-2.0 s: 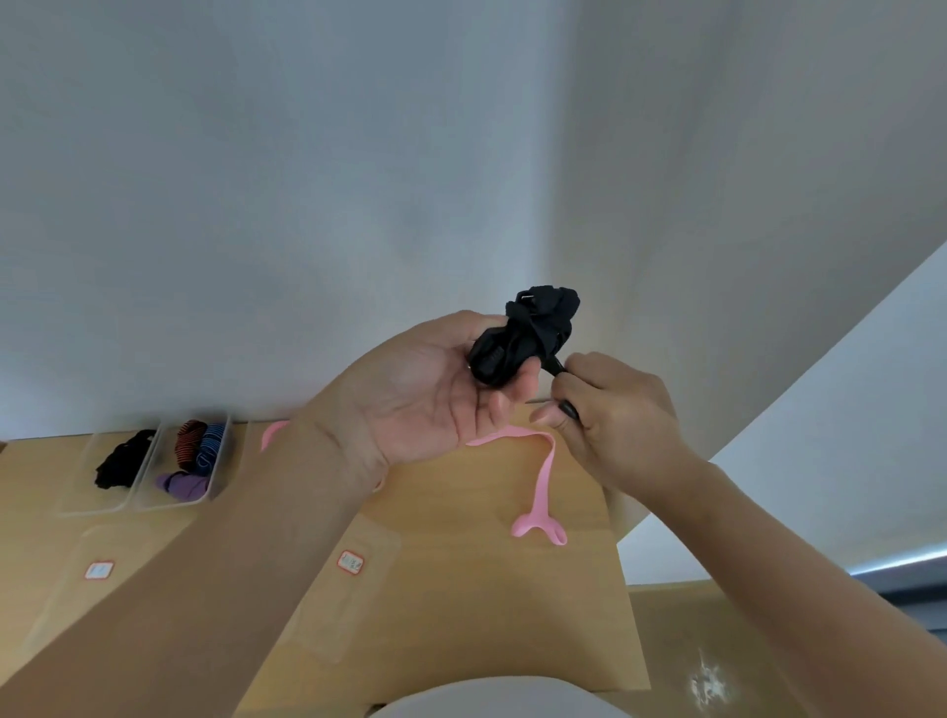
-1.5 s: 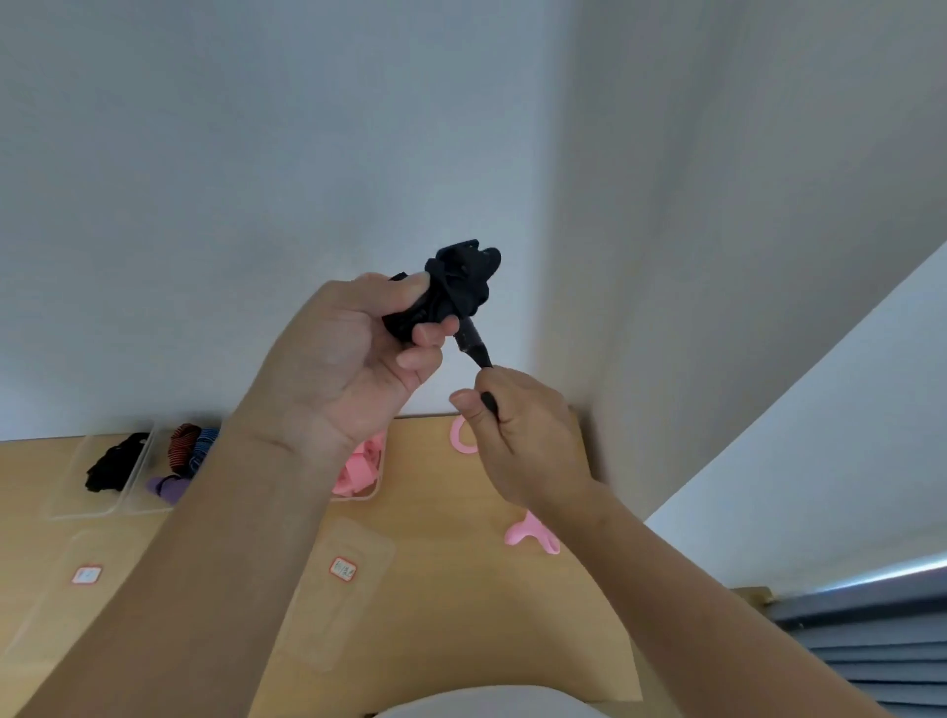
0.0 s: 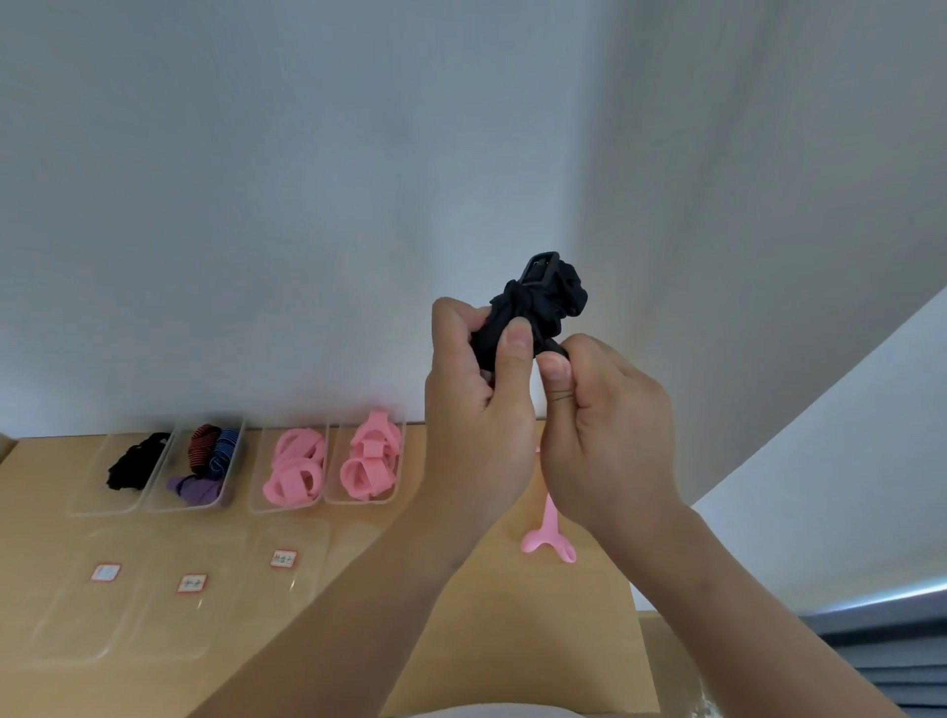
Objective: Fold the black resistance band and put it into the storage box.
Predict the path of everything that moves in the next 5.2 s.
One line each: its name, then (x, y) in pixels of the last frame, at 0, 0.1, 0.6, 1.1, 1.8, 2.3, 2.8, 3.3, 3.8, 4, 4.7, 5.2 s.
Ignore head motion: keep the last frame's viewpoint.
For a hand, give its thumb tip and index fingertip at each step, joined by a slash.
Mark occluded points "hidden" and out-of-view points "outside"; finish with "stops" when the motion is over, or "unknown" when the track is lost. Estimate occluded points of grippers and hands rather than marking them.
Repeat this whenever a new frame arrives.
black resistance band: (530, 308) (523, 305) (508, 316) (491, 367) (487, 361) (489, 357) (479, 364) (537, 401) (523, 406) (518, 408) (521, 423) (510, 365)
left hand: (514, 318)/(501, 335) (509, 318)/(495, 337) (502, 321)/(474, 336) (483, 374)/(469, 385) (466, 370)/(472, 375) (459, 352)/(456, 371) (443, 352)/(434, 370) (499, 352)/(480, 383) (496, 345)/(479, 382) (496, 336)/(478, 373) (522, 313)/(489, 315) (476, 326)/(481, 327)
right hand: (559, 342)/(569, 389) (551, 342)/(561, 388) (512, 386)/(537, 419) (507, 414)/(537, 438) (522, 422)/(534, 442) (515, 419)/(528, 441) (506, 432)/(525, 477) (551, 338)/(562, 386) (522, 339)/(553, 373) (518, 344)/(553, 376) (485, 317)/(498, 398) (522, 280)/(524, 343)

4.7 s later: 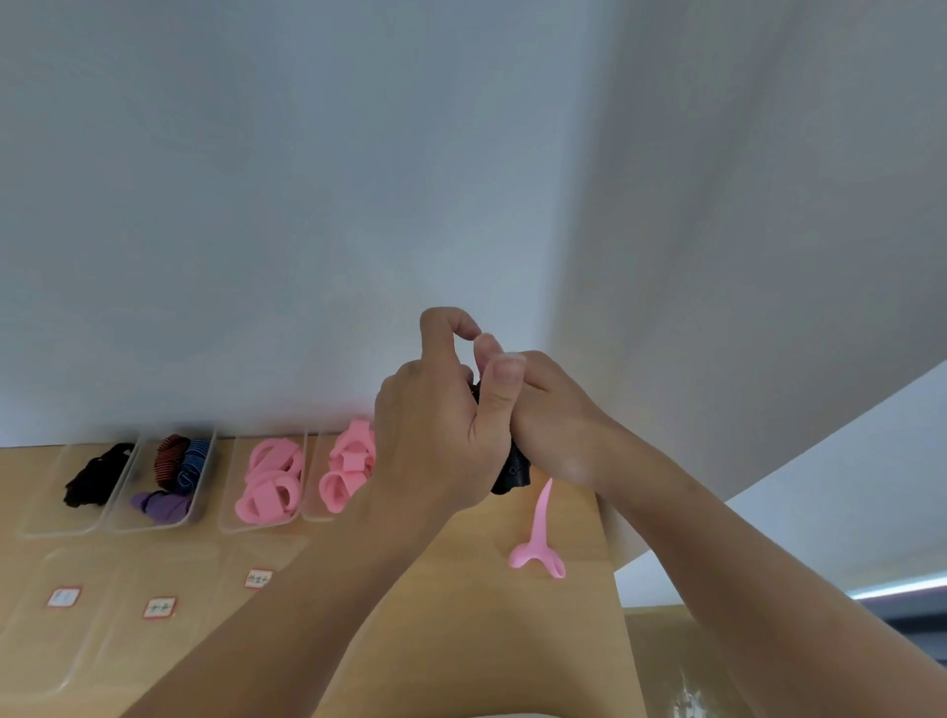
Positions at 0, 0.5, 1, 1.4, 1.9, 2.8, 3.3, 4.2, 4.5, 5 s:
black resistance band: (512, 462) (499, 393) (520, 402) (489, 390) (469, 401) (478, 393) (487, 393) (509, 429) (526, 390) (438, 421)
left hand: (515, 349)/(476, 337) (462, 352)/(467, 351) (511, 406)/(515, 368) (482, 361)/(489, 343) (453, 379)/(467, 379) (477, 394)/(470, 337) (485, 388)/(485, 327) (503, 387)/(519, 386) (569, 411)/(546, 349) (454, 410)/(448, 370)
right hand: (472, 340)/(486, 430) (513, 297)/(515, 368) (516, 295)/(511, 386) (505, 319)/(507, 387) (524, 295)/(529, 384) (501, 305)/(508, 384) (485, 301)/(436, 321) (530, 321)/(454, 324) (558, 293)/(473, 344) (471, 381)/(440, 380)

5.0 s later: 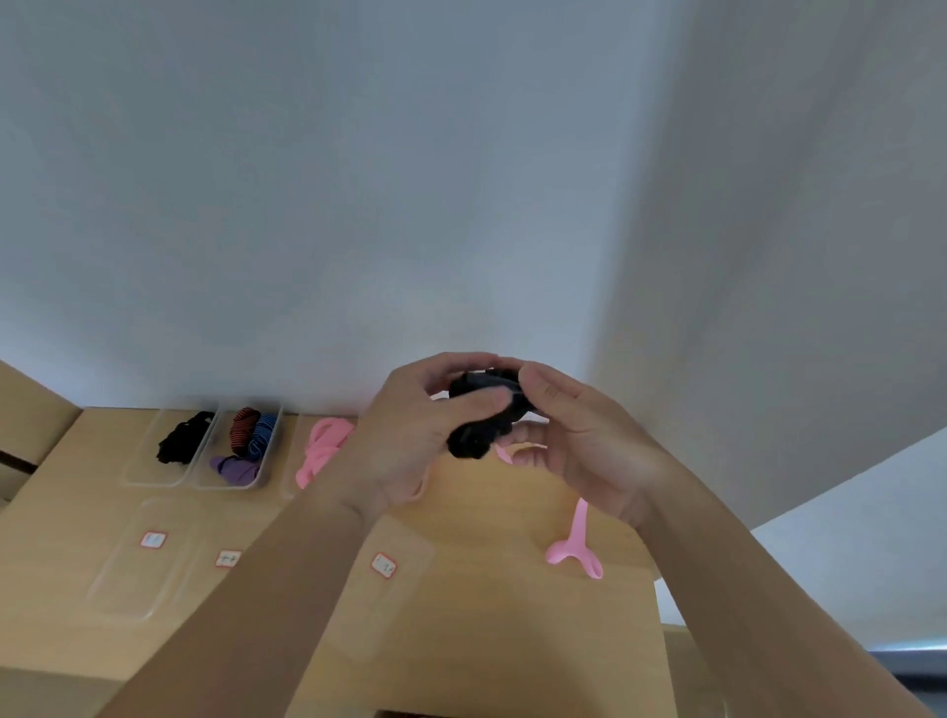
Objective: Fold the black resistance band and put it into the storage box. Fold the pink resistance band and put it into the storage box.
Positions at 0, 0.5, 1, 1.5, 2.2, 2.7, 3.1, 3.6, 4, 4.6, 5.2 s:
black resistance band: (485, 410) (347, 423) (152, 464) (177, 453) (193, 449) (189, 446) (175, 455) stops
pink resistance band: (580, 514) (580, 514) (580, 514) (580, 514) (580, 514) (580, 514) (580, 514) (580, 514) (580, 514) (580, 514) (588, 478)
left hand: (501, 399)/(498, 361) (327, 439)/(319, 379) (107, 482)/(109, 440) (137, 477)/(136, 466) (158, 460)/(150, 459) (141, 457)/(149, 455) (230, 424)/(246, 388) (410, 537)/(415, 470) (482, 620)/(478, 538) (533, 570)/(538, 572) (566, 518)/(566, 524)
right hand: (519, 373)/(490, 370) (343, 455)/(344, 406) (134, 486)/(133, 470) (169, 473)/(175, 471) (193, 464)/(191, 464) (182, 454)/(188, 454) (273, 420)/(300, 404) (444, 547)/(472, 522) (515, 625)/(527, 586) (590, 597)/(610, 565) (605, 520)/(604, 523)

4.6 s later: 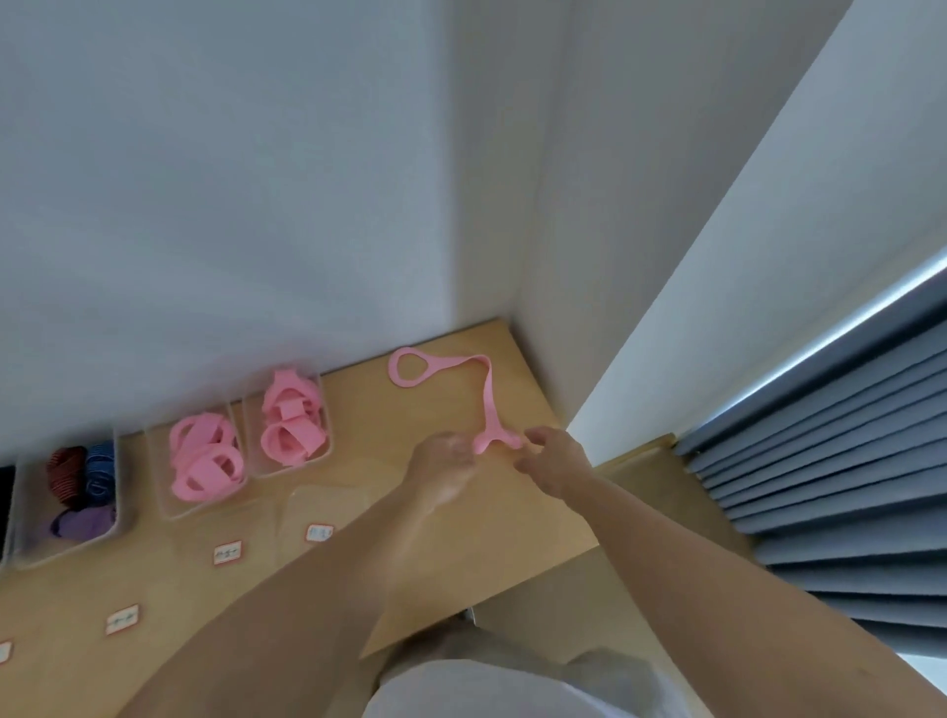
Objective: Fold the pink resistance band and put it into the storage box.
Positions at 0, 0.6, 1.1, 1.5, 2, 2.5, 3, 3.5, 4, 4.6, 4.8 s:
pink resistance band: (487, 370) (484, 371) (443, 351) (432, 295) (348, 237) (362, 245) (368, 269) (349, 256) (367, 285) (399, 270) (411, 305)
left hand: (466, 465)/(471, 465) (480, 405)/(481, 410) (454, 307)/(465, 313) (404, 222)/(414, 207) (315, 179)/(324, 161) (282, 149)/(255, 92) (297, 162)/(310, 154) (330, 255)/(331, 226) (348, 296)/(364, 294) (379, 275)/(424, 321) (369, 260)/(415, 267)
right hand: (520, 463)/(527, 432) (512, 393)/(512, 395) (487, 325)/(474, 316) (462, 220)/(435, 232) (349, 155)/(321, 153) (324, 158)/(328, 111) (328, 165)/(310, 146) (313, 167)/(285, 149) (333, 187)/(299, 163) (364, 162)/(342, 159) (401, 218)/(365, 218)

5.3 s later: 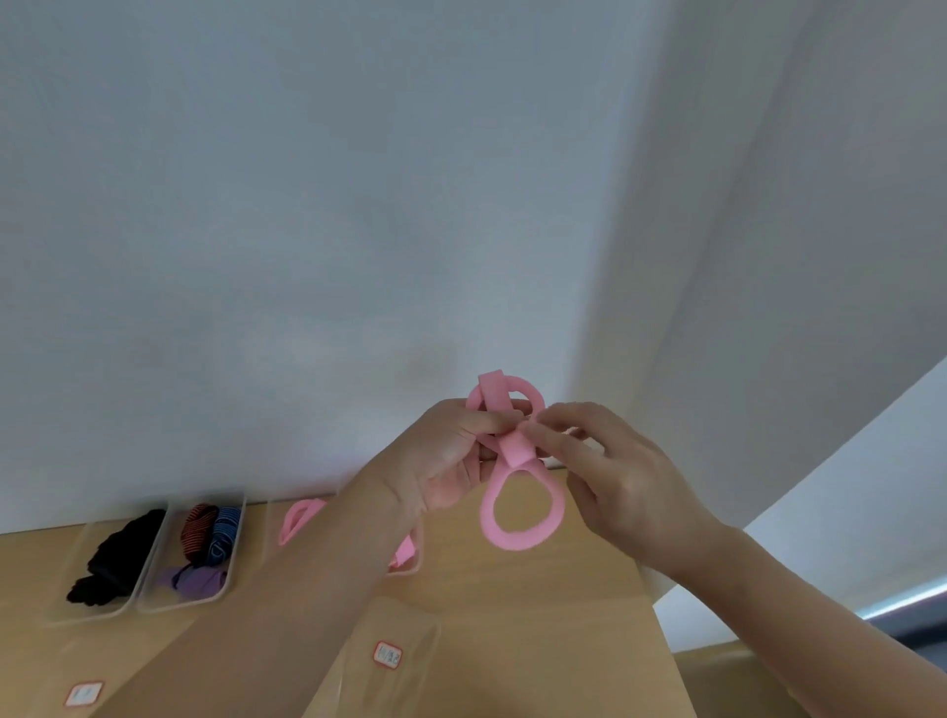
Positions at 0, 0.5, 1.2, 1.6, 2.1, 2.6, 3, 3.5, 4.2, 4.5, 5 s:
pink resistance band: (513, 446) (507, 438) (524, 465) (521, 466) (526, 451) (508, 461) (504, 486) (488, 462) (492, 476) (496, 499) (503, 504)
left hand: (524, 424)/(539, 418) (515, 425)/(526, 416) (537, 474)/(553, 450) (537, 467)/(561, 469) (498, 413)/(542, 438) (525, 477)/(517, 453) (503, 509)/(510, 479) (489, 477)/(500, 436) (490, 485)/(514, 464) (505, 508)/(512, 486) (494, 468)/(514, 483)
right hand: (575, 439)/(531, 421) (562, 509)/(539, 495) (533, 432)/(540, 451) (529, 418)/(532, 390) (550, 418)/(542, 393) (531, 412)/(521, 426) (523, 438)/(513, 453) (523, 430)/(511, 439) (531, 455)/(495, 437) (516, 450)/(495, 464) (519, 442)/(508, 462)

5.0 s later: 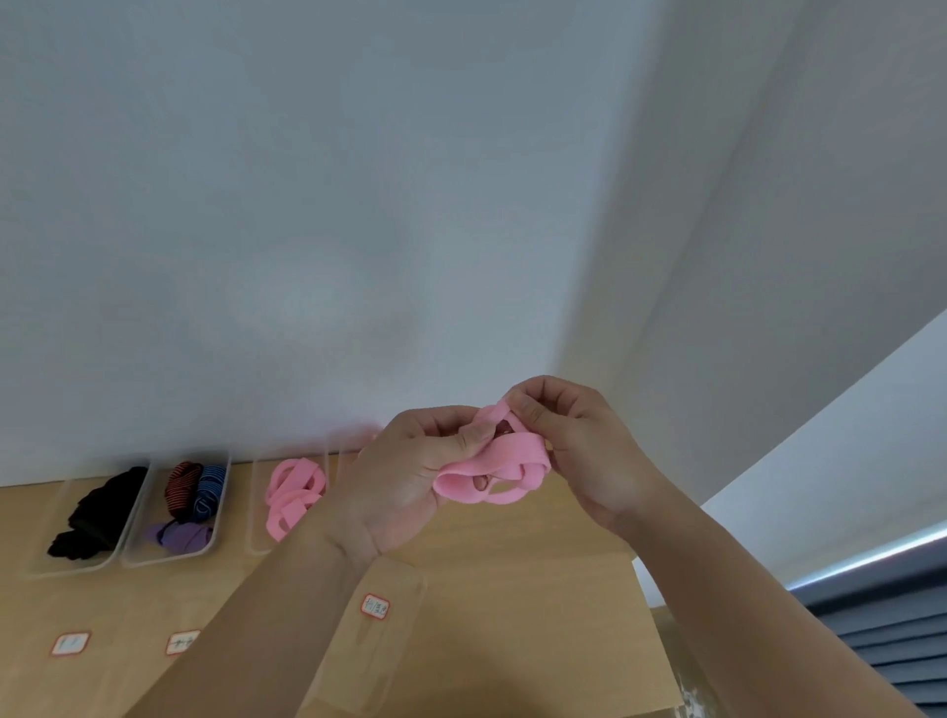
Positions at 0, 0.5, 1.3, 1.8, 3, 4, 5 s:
pink resistance band: (494, 456) (467, 443) (465, 447) (367, 524) (301, 474) (292, 468) (292, 468)
left hand: (486, 420)/(506, 437) (451, 406)/(469, 412) (464, 476)/(448, 431) (367, 540)/(359, 502) (279, 475)/(283, 460) (255, 477)/(272, 441) (368, 565)/(360, 572)
right hand: (512, 396)/(500, 415) (491, 408)/(476, 420) (487, 430)/(482, 407) (400, 523)/(386, 499) (264, 509)/(289, 480) (299, 472)/(306, 441) (447, 545)/(440, 578)

